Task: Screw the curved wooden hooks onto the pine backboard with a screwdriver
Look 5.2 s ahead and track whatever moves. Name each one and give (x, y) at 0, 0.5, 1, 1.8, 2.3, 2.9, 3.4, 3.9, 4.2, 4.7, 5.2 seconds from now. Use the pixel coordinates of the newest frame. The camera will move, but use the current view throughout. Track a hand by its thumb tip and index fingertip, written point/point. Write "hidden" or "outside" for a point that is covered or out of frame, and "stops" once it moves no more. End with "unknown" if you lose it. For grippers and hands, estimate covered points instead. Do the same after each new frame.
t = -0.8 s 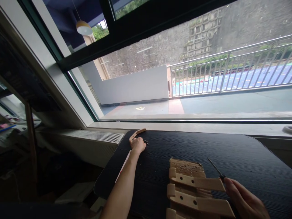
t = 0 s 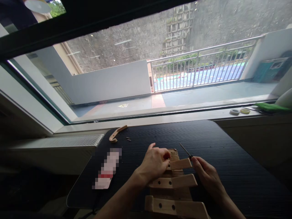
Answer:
black-handled screwdriver: (190, 157) (190, 157) (195, 155) (184, 160) (174, 158) (166, 154) (166, 158) stops
left hand: (169, 159)/(172, 161) (169, 163)/(171, 167) (170, 166)/(173, 169) (168, 163)/(171, 169) (168, 165)/(171, 168) (169, 164)/(169, 168) (172, 164)/(169, 165) (171, 163)/(168, 165) (167, 163)/(167, 167) stops
right hand: (192, 159)/(188, 161) (192, 159)/(188, 160) (201, 157)/(196, 155) (185, 164)/(180, 161) (178, 159)/(176, 166) (172, 152)/(169, 155) (170, 157)/(167, 158) (169, 156)/(169, 157) (170, 156)/(171, 159) (169, 157)/(171, 158) (172, 155)/(173, 158)

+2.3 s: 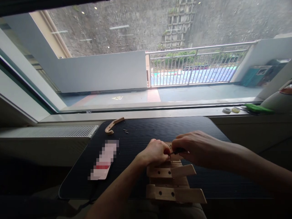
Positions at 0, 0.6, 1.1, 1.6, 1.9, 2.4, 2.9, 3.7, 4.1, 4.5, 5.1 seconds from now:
black-handled screwdriver: (178, 150) (170, 147) (170, 150) (170, 148) (169, 151) (170, 150) stops
right hand: (182, 151)/(180, 157) (176, 144)/(172, 147) (174, 149)/(170, 150) (173, 148)/(172, 149) (174, 148)/(174, 151) (173, 149)/(174, 149) (175, 147)/(176, 150) (175, 147)/(175, 150) (173, 148)/(173, 151) (174, 149)/(171, 149) (174, 147)/(173, 148)

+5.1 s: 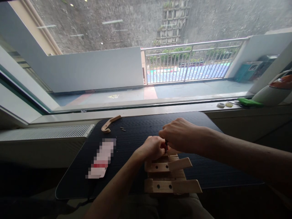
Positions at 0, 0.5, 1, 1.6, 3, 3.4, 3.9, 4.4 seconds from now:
black-handled screwdriver: (167, 143) (171, 139) (169, 142) (168, 142) (169, 138) (168, 139) stops

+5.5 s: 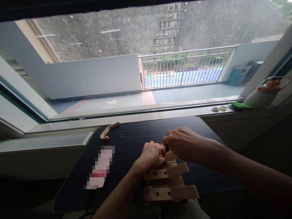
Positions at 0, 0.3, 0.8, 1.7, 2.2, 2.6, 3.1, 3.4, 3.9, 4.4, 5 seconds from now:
right hand: (173, 145)/(173, 151) (169, 145)/(171, 149) (173, 145)/(172, 149) (168, 147)/(170, 151) (169, 146)/(170, 150) (166, 148)/(166, 151) (166, 148)/(166, 150) (166, 147)/(165, 149) (166, 145)/(166, 149) (168, 145)/(168, 147) (167, 144)/(168, 147)

